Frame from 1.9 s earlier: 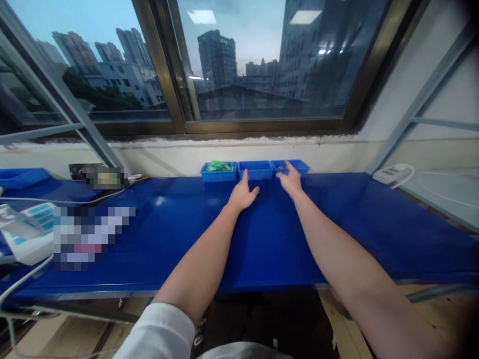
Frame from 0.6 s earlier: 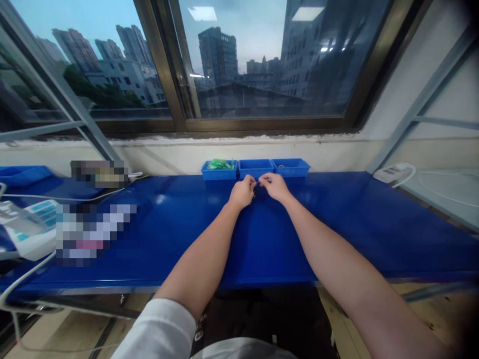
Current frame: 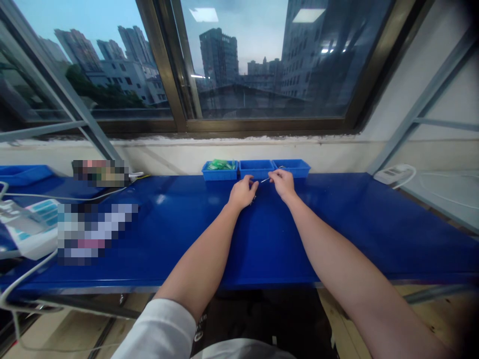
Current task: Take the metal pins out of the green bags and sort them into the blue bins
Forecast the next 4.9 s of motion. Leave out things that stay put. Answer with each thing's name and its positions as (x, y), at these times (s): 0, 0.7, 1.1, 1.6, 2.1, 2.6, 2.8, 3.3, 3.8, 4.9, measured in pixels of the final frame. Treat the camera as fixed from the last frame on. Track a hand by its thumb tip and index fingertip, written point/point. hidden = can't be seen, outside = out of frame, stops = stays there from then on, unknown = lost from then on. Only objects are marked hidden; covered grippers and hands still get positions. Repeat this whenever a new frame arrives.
metal pin: (265, 181) (284, 168) hidden hidden hidden hidden hidden hidden hidden hidden
left hand: (257, 184)/(255, 178) (249, 187)/(251, 185) (251, 187)/(252, 186) (249, 184)/(252, 185) (247, 182)/(250, 184) (248, 191)/(255, 187) (249, 192)/(257, 186) (256, 184)/(257, 183) (250, 181)/(252, 183) (243, 189)/(248, 183)
right hand: (270, 173)/(269, 179) (283, 171)/(283, 167) (282, 172)/(285, 163) (265, 183)/(265, 176) (247, 201)/(249, 195) (255, 194)/(253, 192) (255, 193)/(252, 189) (259, 185)/(257, 182) (259, 182)/(261, 182) (275, 177)/(274, 170)

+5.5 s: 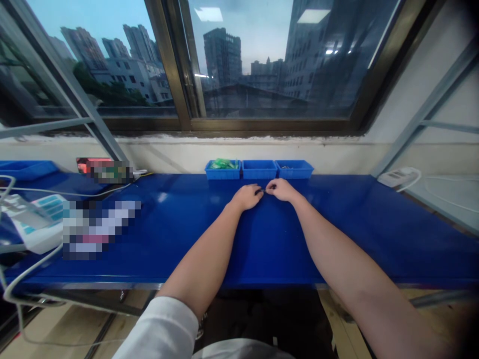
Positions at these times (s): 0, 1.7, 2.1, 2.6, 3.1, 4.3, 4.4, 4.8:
left hand: (262, 192)/(262, 188) (253, 186)/(253, 180) (255, 190)/(257, 190) (257, 186)/(259, 183) (256, 185)/(257, 186) (255, 189)/(256, 189) (256, 189)/(256, 189) (253, 185)/(254, 183)
right hand: (268, 191)/(266, 192) (280, 176)/(285, 162) (260, 192)/(260, 190) (263, 185)/(262, 186) (261, 180)/(264, 182) (277, 173)/(281, 162) (276, 175)/(283, 161) (261, 191)/(261, 183)

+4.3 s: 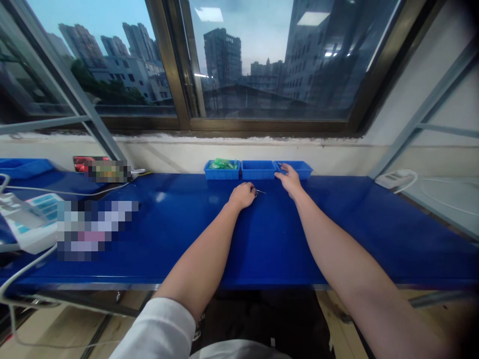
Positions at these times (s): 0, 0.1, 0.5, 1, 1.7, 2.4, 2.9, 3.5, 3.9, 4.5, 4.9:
metal pin: (260, 191) (260, 191) (260, 191) (260, 188) (259, 182) (260, 184) (270, 173) hidden hidden hidden hidden
left hand: (254, 189)/(254, 189) (255, 189)/(255, 189) (251, 186)/(253, 184) (263, 187)/(255, 183) (258, 184)/(259, 187) (255, 184)/(258, 187) (252, 184)/(250, 175) (250, 188)/(252, 184) (259, 191)/(258, 188) (260, 187)/(259, 181) (257, 183)/(258, 186)
right hand: (275, 174)/(280, 163) (275, 175)/(282, 162) (260, 191)/(260, 183) (261, 191)/(258, 191) (260, 179)/(264, 190) (267, 180)/(264, 182) (274, 176)/(272, 175) (269, 183)/(266, 175) (260, 194)/(258, 191) (263, 183)/(263, 187) (262, 177)/(263, 186)

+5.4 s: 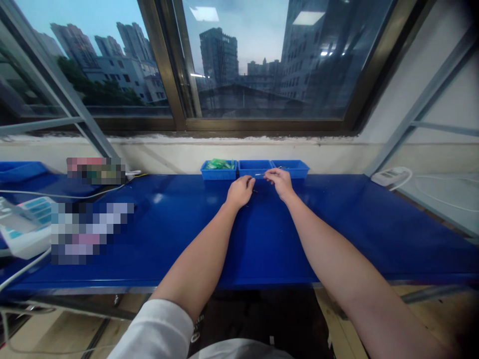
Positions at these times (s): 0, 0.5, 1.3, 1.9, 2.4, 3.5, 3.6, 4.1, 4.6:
left hand: (254, 180)/(254, 180) (251, 184)/(250, 184) (251, 182)/(253, 183) (251, 180)/(255, 179) (252, 182)/(255, 183) (244, 184)/(244, 181) (244, 184)/(245, 181) (240, 183)/(243, 181) (248, 186)/(253, 183)
right hand: (267, 174)/(265, 175) (273, 179)/(280, 164) (253, 193)/(251, 195) (254, 185)/(252, 186) (257, 174)/(257, 179) (270, 180)/(279, 166) (272, 179)/(279, 166) (249, 193)/(248, 191) (254, 187)/(253, 189)

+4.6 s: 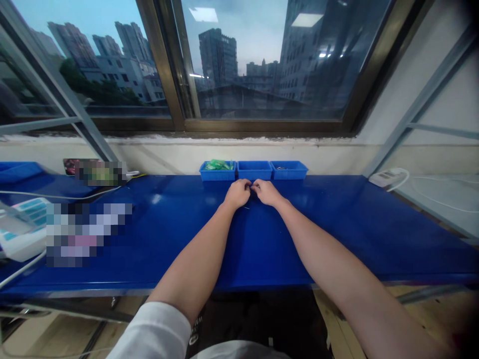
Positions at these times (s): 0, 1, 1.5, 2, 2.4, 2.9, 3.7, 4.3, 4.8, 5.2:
metal pin: (251, 185) (256, 178) hidden hidden hidden hidden hidden hidden hidden hidden
metal pin: (246, 208) (246, 208) (246, 208) (246, 208) hidden hidden (253, 180) (255, 180) (276, 167) hidden
left hand: (247, 187)/(252, 184) (246, 180)/(247, 180) (245, 183)/(245, 180) (248, 184)/(246, 182) (243, 176)/(244, 177) (249, 181)/(248, 182) (253, 184)/(255, 182) (247, 179)/(250, 178) (233, 185)/(236, 174) (236, 189)/(239, 180)
right hand: (253, 187)/(252, 190) (262, 178)/(261, 180) (273, 179)/(277, 167) (267, 183)/(271, 168) (242, 205)/(241, 183) (247, 197)/(244, 194) (255, 178)/(257, 181) (263, 171)/(261, 179) (280, 168)/(273, 168) (273, 178)/(276, 164)

